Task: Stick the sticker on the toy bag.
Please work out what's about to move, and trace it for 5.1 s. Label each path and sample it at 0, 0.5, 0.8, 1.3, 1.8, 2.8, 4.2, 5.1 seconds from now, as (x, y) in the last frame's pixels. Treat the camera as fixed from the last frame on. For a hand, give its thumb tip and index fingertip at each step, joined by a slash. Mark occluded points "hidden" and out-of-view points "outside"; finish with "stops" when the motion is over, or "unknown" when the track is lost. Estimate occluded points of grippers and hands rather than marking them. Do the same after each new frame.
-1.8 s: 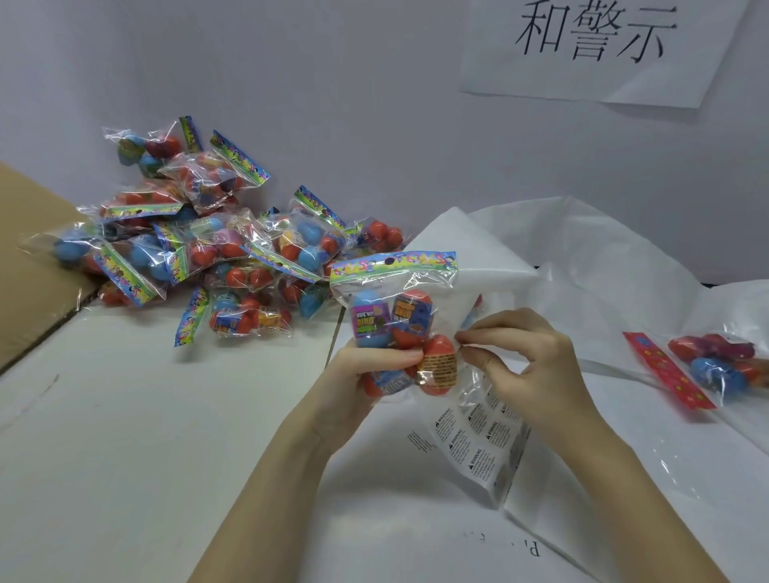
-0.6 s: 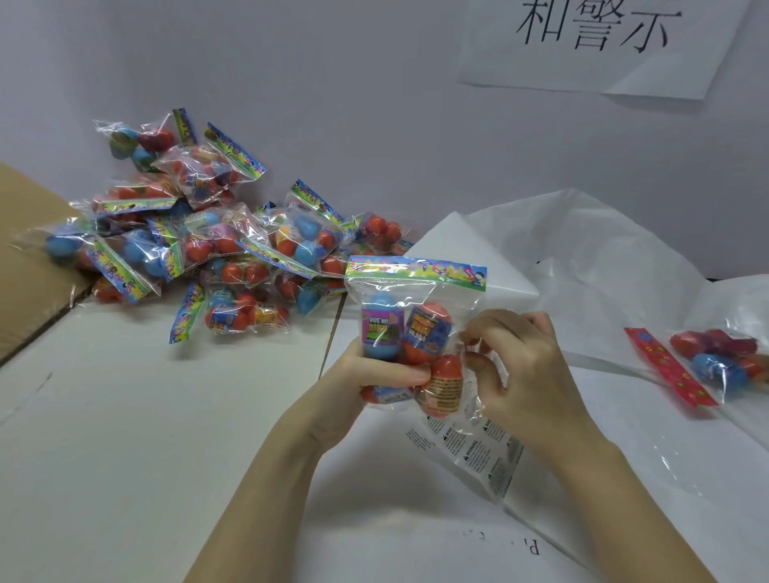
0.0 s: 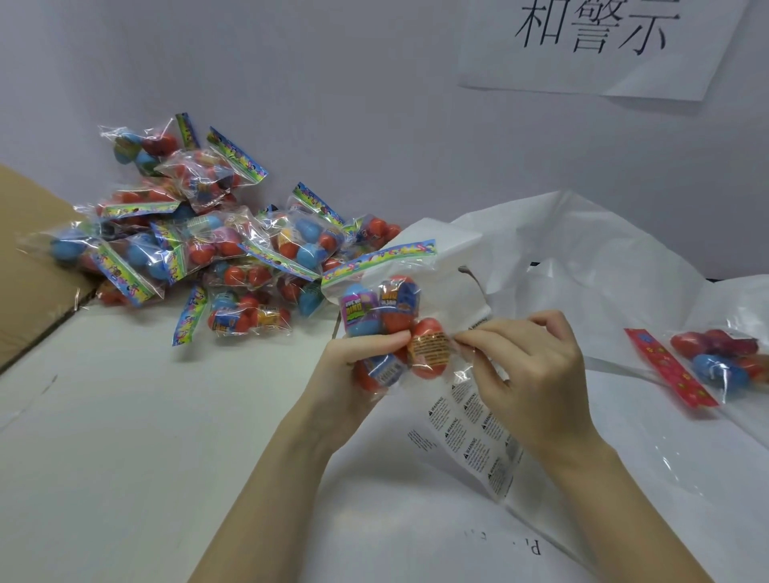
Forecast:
clear bag of toy eggs: (390, 320) (355, 307) (323, 278) (384, 300) (387, 300) (404, 309) (450, 280) (445, 286)
white sheet of warning stickers: (469, 423) (444, 392) stops
small white warning sticker: (463, 357) (480, 337) (481, 323) (463, 342) (455, 343) (454, 349) hidden hidden
left hand: (419, 364)/(431, 329) (404, 324)/(403, 312) (376, 300)/(354, 276) (434, 337)/(425, 316) (436, 330)/(427, 309) (445, 360)/(435, 324) (435, 320)/(435, 316) (426, 338)/(431, 310)
right hand: (464, 324)/(461, 332) (457, 351)/(475, 325) (487, 331)/(488, 318) (471, 336)/(482, 339) (449, 337)/(466, 340) (460, 340)/(434, 341) (483, 312)/(462, 301) (465, 320)/(444, 302)

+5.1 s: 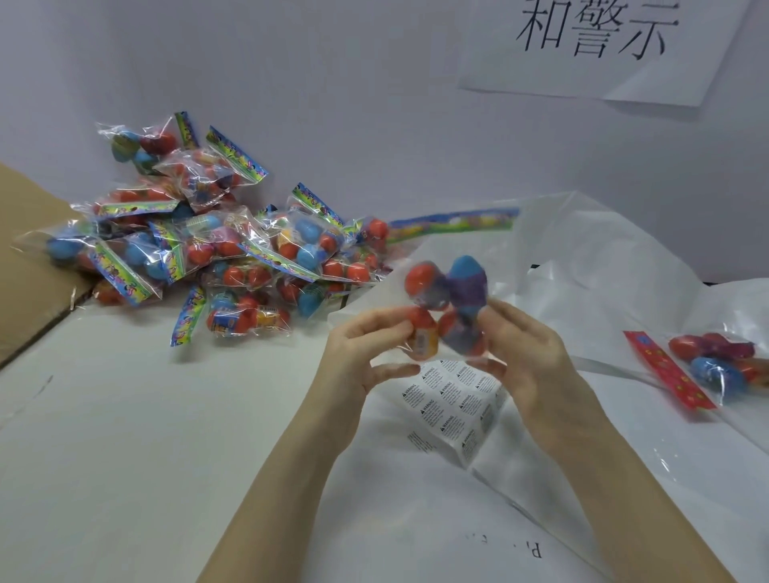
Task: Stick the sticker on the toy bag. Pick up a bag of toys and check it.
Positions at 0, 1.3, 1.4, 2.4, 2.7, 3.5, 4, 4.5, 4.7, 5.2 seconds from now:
clear bag of toy eggs: (447, 288) (653, 332) stops
clear bag of toy eggs: (234, 316) (239, 298) (269, 278) (453, 330) (468, 328) (430, 297) (407, 299) (406, 301) (415, 296) (394, 296)
white sheet of warning stickers: (448, 397) (429, 383) (432, 385) (452, 399) stops
left hand: (428, 340)/(433, 312) (223, 300)/(211, 302) (240, 280)/(241, 270) (467, 343)/(466, 347) (468, 344)/(462, 348) (478, 333)/(469, 316) (407, 318)/(422, 307) (426, 326)/(420, 305) (411, 314)/(423, 306) (416, 311)/(427, 307)
right hand: (468, 322)/(446, 304) (432, 360)/(436, 338) (421, 340)/(425, 341) (456, 342)/(431, 333) (448, 343)/(440, 340) (412, 370)/(435, 303) (467, 320)/(461, 296) (464, 327)/(436, 333) (470, 311)/(458, 314) (422, 350)/(424, 331)

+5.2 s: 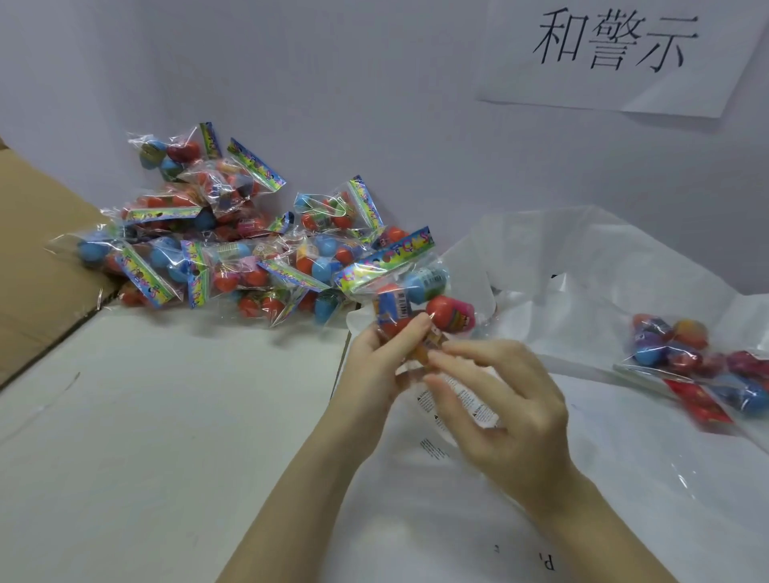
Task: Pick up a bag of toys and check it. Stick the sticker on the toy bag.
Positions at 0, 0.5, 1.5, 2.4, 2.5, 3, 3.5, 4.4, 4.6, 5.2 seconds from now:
left hand: (431, 318)/(441, 315) (456, 333)/(442, 311) (449, 333)/(446, 305) (445, 325)/(455, 310) (448, 330)/(451, 312) (472, 352)/(463, 308) (447, 330)/(448, 309) (433, 318)/(452, 325) (435, 319)/(457, 319) (437, 319)/(459, 313)
right hand: (436, 357)/(439, 339) (480, 331)/(480, 312) (501, 320)/(499, 316) (494, 322)/(495, 334) (486, 331)/(492, 341) (475, 332)/(482, 341) (484, 322)/(487, 338) (449, 349)/(448, 334) (453, 345)/(452, 340) (458, 336)/(461, 337)

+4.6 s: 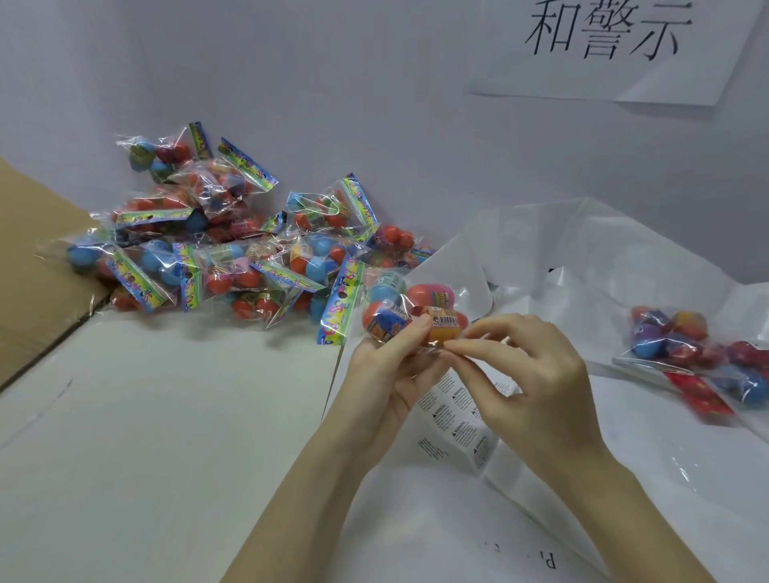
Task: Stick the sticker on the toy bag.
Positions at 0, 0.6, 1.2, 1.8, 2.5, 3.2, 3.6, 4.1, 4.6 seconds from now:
clear bag of toy eggs: (399, 310) (403, 310) (401, 299) (403, 303) (403, 303) (397, 316) (396, 319) (400, 324) (401, 329)
left hand: (430, 317)/(453, 316) (432, 317)/(454, 310) (436, 342)/(451, 304) (434, 323)/(457, 310) (458, 311)/(449, 297) (432, 310)/(443, 304) (432, 310)/(436, 307) (450, 326)/(436, 325) (423, 310)/(431, 318)
right hand: (449, 343)/(447, 338) (454, 333)/(457, 334) (451, 338)/(454, 341) (439, 342)/(450, 345) (469, 327)/(469, 329) (477, 327)/(484, 289) (468, 331)/(469, 329) (469, 341)/(477, 353) (470, 334)/(480, 332)

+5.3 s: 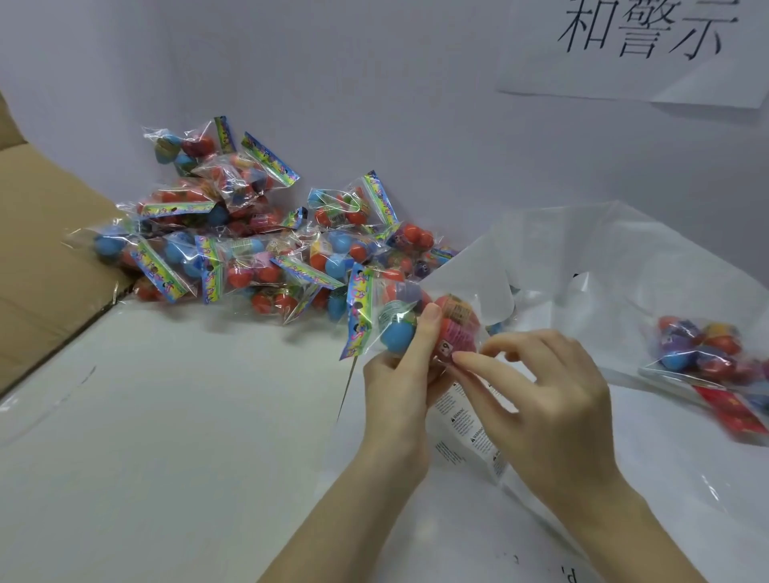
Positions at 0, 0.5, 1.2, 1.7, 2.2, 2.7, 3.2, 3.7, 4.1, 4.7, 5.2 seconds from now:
clear bag of toy eggs: (415, 321) (416, 317) (493, 280) (341, 276) (387, 295) (399, 298) (390, 292) (391, 292) (390, 300) (371, 305) (362, 271)
white sheet of warning stickers: (466, 423) (466, 423) (466, 423) (466, 423) (476, 407) (477, 396) (481, 399) (478, 402) (473, 405) (466, 407) (472, 402)
small white warning sticker: hidden hidden hidden hidden (481, 353) (481, 353) (495, 338) (494, 349) (487, 349) (476, 353) (482, 349)
left hand: (442, 309)/(463, 321) (437, 308)/(458, 320) (454, 309)/(426, 300) (364, 288)/(360, 281) (413, 319)/(415, 302) (420, 322)/(431, 304) (412, 309)/(419, 287) (417, 313)/(422, 292) (414, 312)/(423, 290) (391, 301)/(395, 296) (377, 316)/(383, 290)
right hand: (458, 350)/(460, 350) (455, 355)/(460, 358) (511, 324)/(538, 306) (496, 321)/(502, 311) (455, 366)/(475, 320) (465, 329)/(484, 291) (494, 343)/(495, 304) (491, 352)/(498, 332) (491, 347)/(500, 312) (490, 337)/(484, 335) (486, 344)/(489, 332)

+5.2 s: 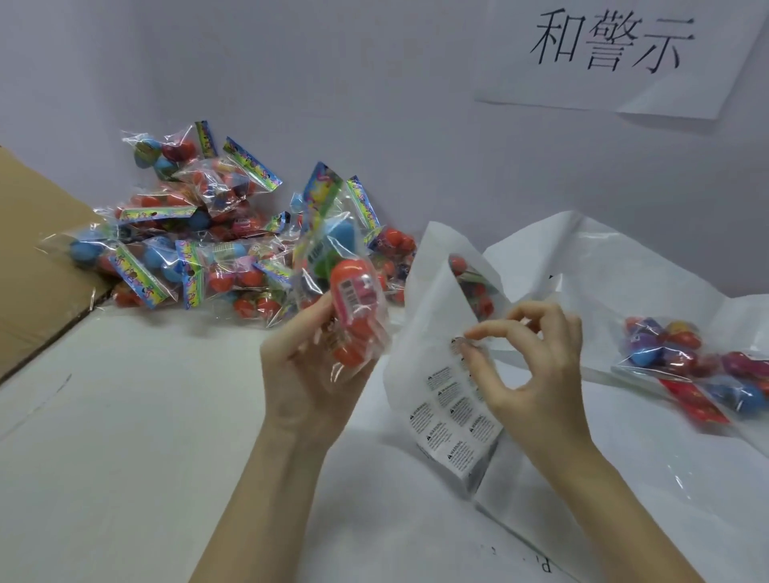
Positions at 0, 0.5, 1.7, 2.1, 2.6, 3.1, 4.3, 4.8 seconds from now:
clear bag of toy eggs: (340, 274) (369, 293) (452, 331) (407, 310) (411, 315) (414, 315) (416, 307) (625, 232)
white sheet of warning stickers: (448, 399) (440, 420) (448, 419) stops
small white warning sticker: (461, 349) (463, 377) (531, 308) (524, 289) (461, 352) (460, 356) (466, 350) hidden
left hand: (355, 317)/(361, 292) (386, 309)/(401, 291) (483, 389)/(470, 356) (434, 326)/(441, 329) (434, 333)/(445, 329) (468, 361)/(451, 332) (450, 354)/(449, 326) (348, 264)/(403, 308)
right hand: (463, 343)/(466, 332) (443, 380)/(442, 376) (480, 358)/(527, 293) (536, 306)/(527, 289) (467, 352)/(468, 350) (450, 351)/(458, 347) (483, 324)/(441, 335) (622, 260)/(574, 263)

